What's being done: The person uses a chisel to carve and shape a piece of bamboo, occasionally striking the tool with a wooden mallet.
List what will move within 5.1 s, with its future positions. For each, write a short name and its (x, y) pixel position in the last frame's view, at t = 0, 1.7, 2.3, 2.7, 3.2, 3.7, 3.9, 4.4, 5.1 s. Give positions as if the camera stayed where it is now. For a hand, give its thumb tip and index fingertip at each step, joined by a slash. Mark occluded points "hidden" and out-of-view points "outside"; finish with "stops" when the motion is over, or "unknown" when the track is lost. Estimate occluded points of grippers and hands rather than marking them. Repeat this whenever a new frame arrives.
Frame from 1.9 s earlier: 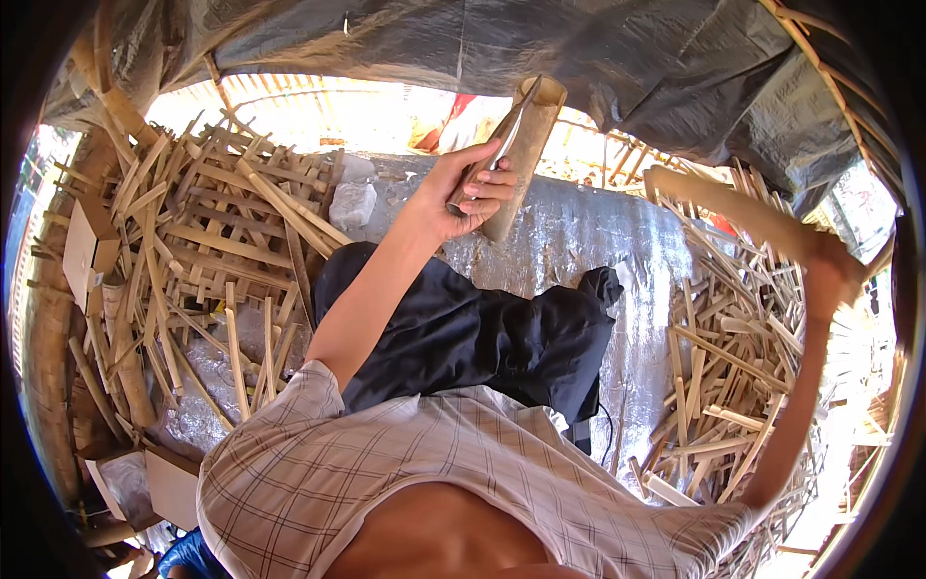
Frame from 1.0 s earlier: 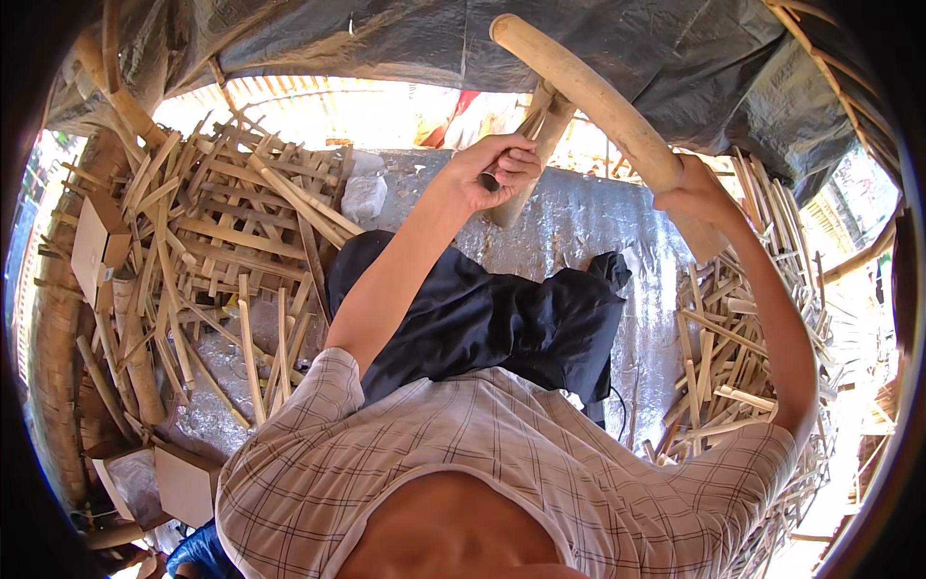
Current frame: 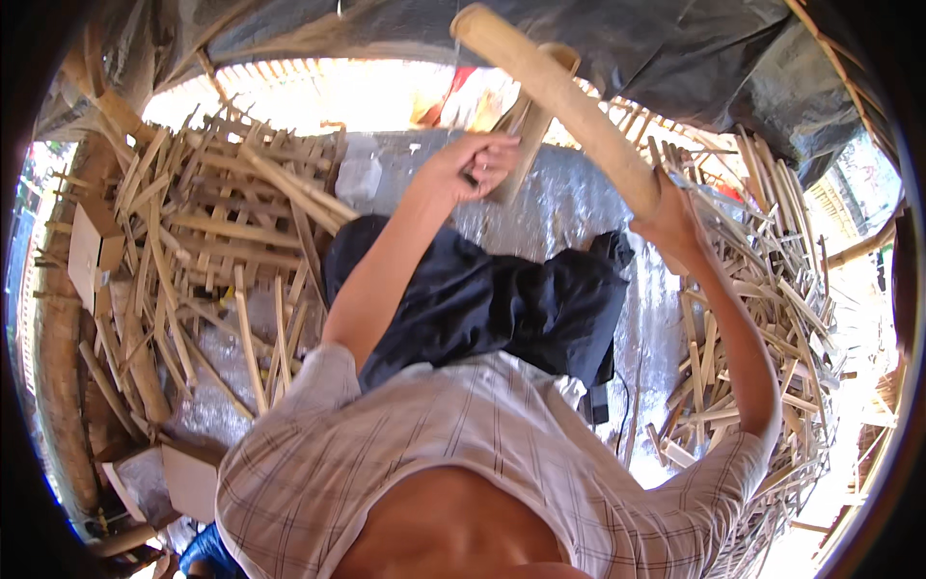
metal chisel: (495, 142) (501, 135) (495, 130) (497, 134) (476, 149) (489, 154) (486, 165) (480, 166) (444, 239)
wooden club mallet: (576, 113) hidden (624, 92) (776, 82) (552, 138) (720, 76) (548, 150) (671, 97) (516, 230)
hollow bamboo tube: (528, 127) (528, 127) (528, 127) (528, 127) (528, 127) (528, 127) (528, 127) (528, 127) (590, 132)
left hand: (512, 138)/(495, 146) (510, 139)/(501, 146) (500, 137)/(493, 144) (502, 144)/(492, 150) (486, 156)/(481, 163) (494, 162)/(490, 169) (491, 167)/(477, 174) (487, 177)/(469, 182) (455, 242)/(442, 247)

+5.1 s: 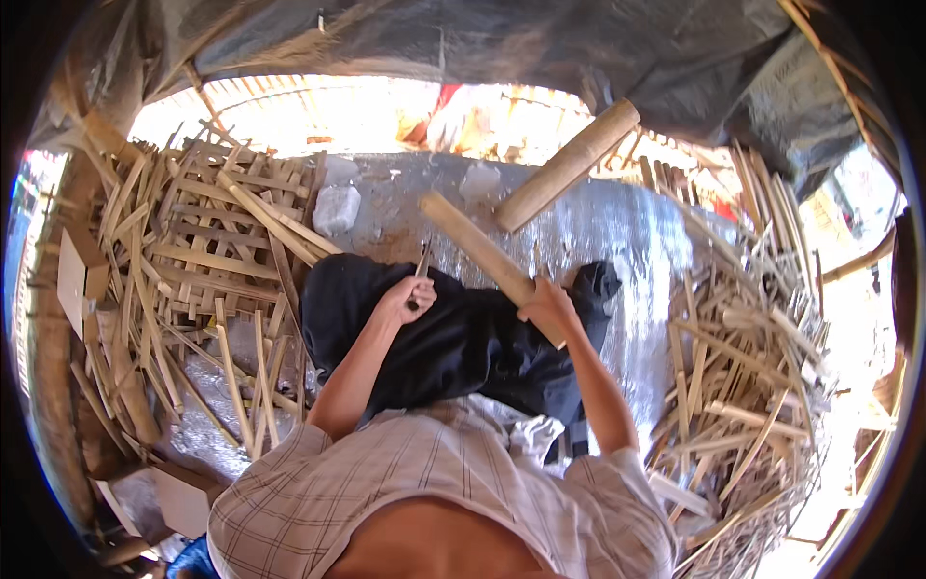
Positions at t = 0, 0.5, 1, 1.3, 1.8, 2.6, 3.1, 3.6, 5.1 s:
metal chisel: (420, 272) (422, 276) (423, 279) (425, 280) (428, 272) (431, 275) (440, 276) (447, 255) (447, 255)
wooden club mallet: (492, 263) (495, 267) (506, 258) (519, 244) (513, 252) (500, 252) stops
left hand: (431, 276)/(417, 281) (431, 285)/(424, 289) (431, 295)/(428, 299) (436, 298)/(433, 301) (442, 296)/(438, 299) (441, 287)/(439, 292) (452, 271)/(450, 289) (460, 187)/(453, 192) (425, 189)/(420, 190)
right hand: (525, 312)/(537, 282) (512, 315)/(525, 294) (529, 298)/(535, 271) (559, 273)/(560, 252) (553, 287)/(559, 266) (563, 197)/(566, 178) (525, 228)/(531, 219) (542, 218)/(542, 225) (520, 202)/(523, 201)

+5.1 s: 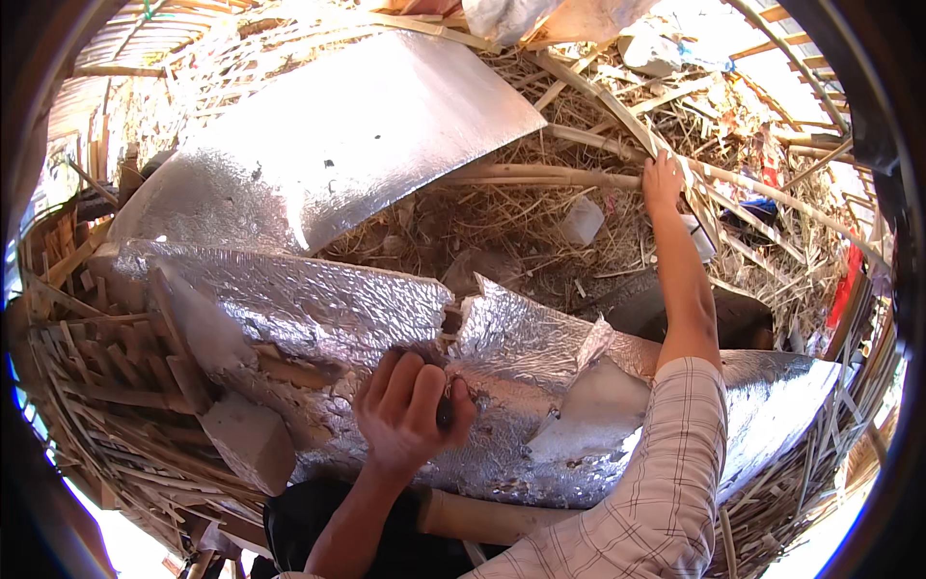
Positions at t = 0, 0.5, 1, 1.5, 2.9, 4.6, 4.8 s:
metal chisel: (475, 553) (475, 553) (475, 553) (475, 553) (488, 528) outside (452, 578)
flat split bamboo piece: (625, 119) (613, 115) (585, 100) (839, 330) outside hidden hidden
left hand: (450, 376)/(431, 396) (456, 368)/(442, 381) (461, 355)/(447, 359) (465, 342)/(451, 338) (490, 515)/(487, 505) (447, 572)/(437, 567) (437, 570)/(430, 564)
right hand: (650, 171)/(654, 166) (638, 166)/(634, 162) (613, 133)/(589, 121) (838, 408)/(851, 371) outside outside outside

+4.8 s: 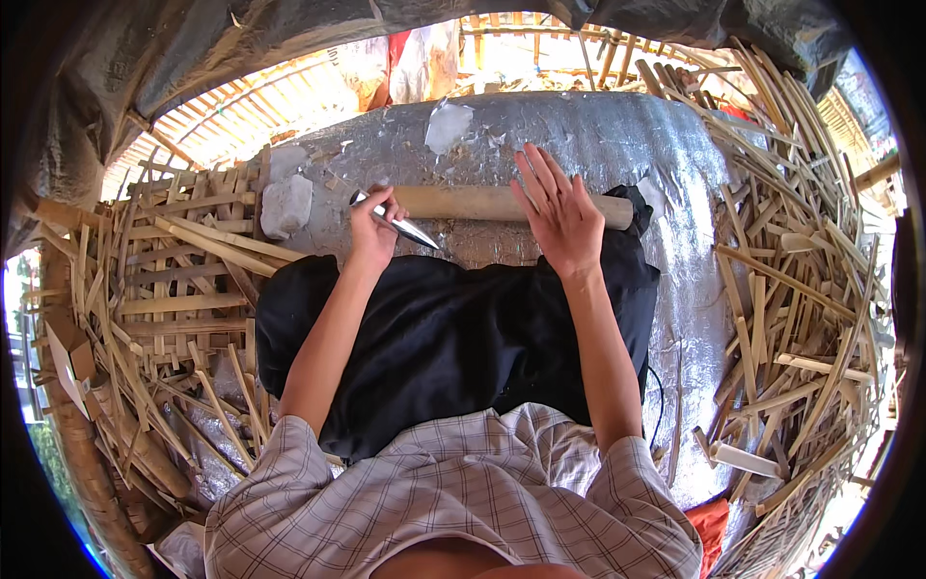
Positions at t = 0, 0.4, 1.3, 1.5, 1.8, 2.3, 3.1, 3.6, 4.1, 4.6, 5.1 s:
metal chisel: (402, 226) (406, 225) (408, 227) (408, 226) (408, 226) (409, 227) (409, 229) (410, 229) (408, 228) (418, 212) (444, 197)
left hand: (385, 189)/(382, 197) (365, 189)/(367, 202) (368, 190)/(369, 202) (368, 191)/(369, 202) (369, 191)/(371, 202) (371, 190)/(372, 203) (374, 191)/(374, 204) (376, 192)/(376, 202) (372, 192)/(373, 202) (353, 193)/(367, 188) (400, 188)/(396, 172)

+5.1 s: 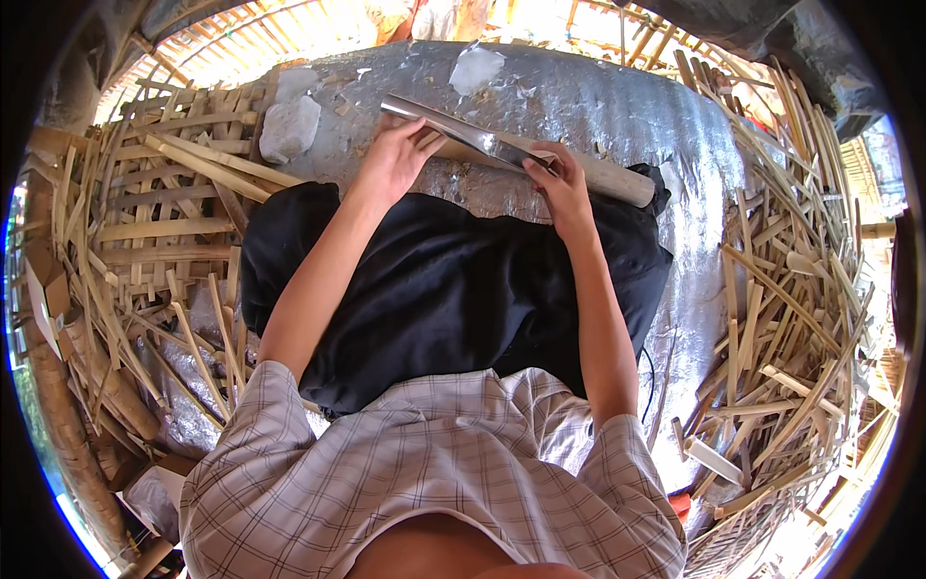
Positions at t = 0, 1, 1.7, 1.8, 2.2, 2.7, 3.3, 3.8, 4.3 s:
metal chisel: (470, 136) (474, 136) (550, 221) (544, 229) (540, 226) (542, 233) (527, 222) (458, 189) (452, 141)
left hand: (421, 120)/(419, 103) (419, 125)/(422, 108) (498, 258)/(541, 236) (495, 265)/(541, 242) (498, 225)/(508, 228) (489, 209)/(499, 214) (511, 219)/(523, 210) (463, 144)/(466, 164) (388, 93)/(452, 92)
right hand: (527, 164)/(531, 154) (544, 151)/(545, 156) (603, 163)/(592, 168) (585, 155)/(576, 166) (597, 139)/(576, 169) (583, 141)/(584, 170) (588, 133)/(520, 150) (479, 203)/(468, 180) (455, 221)/(448, 199)

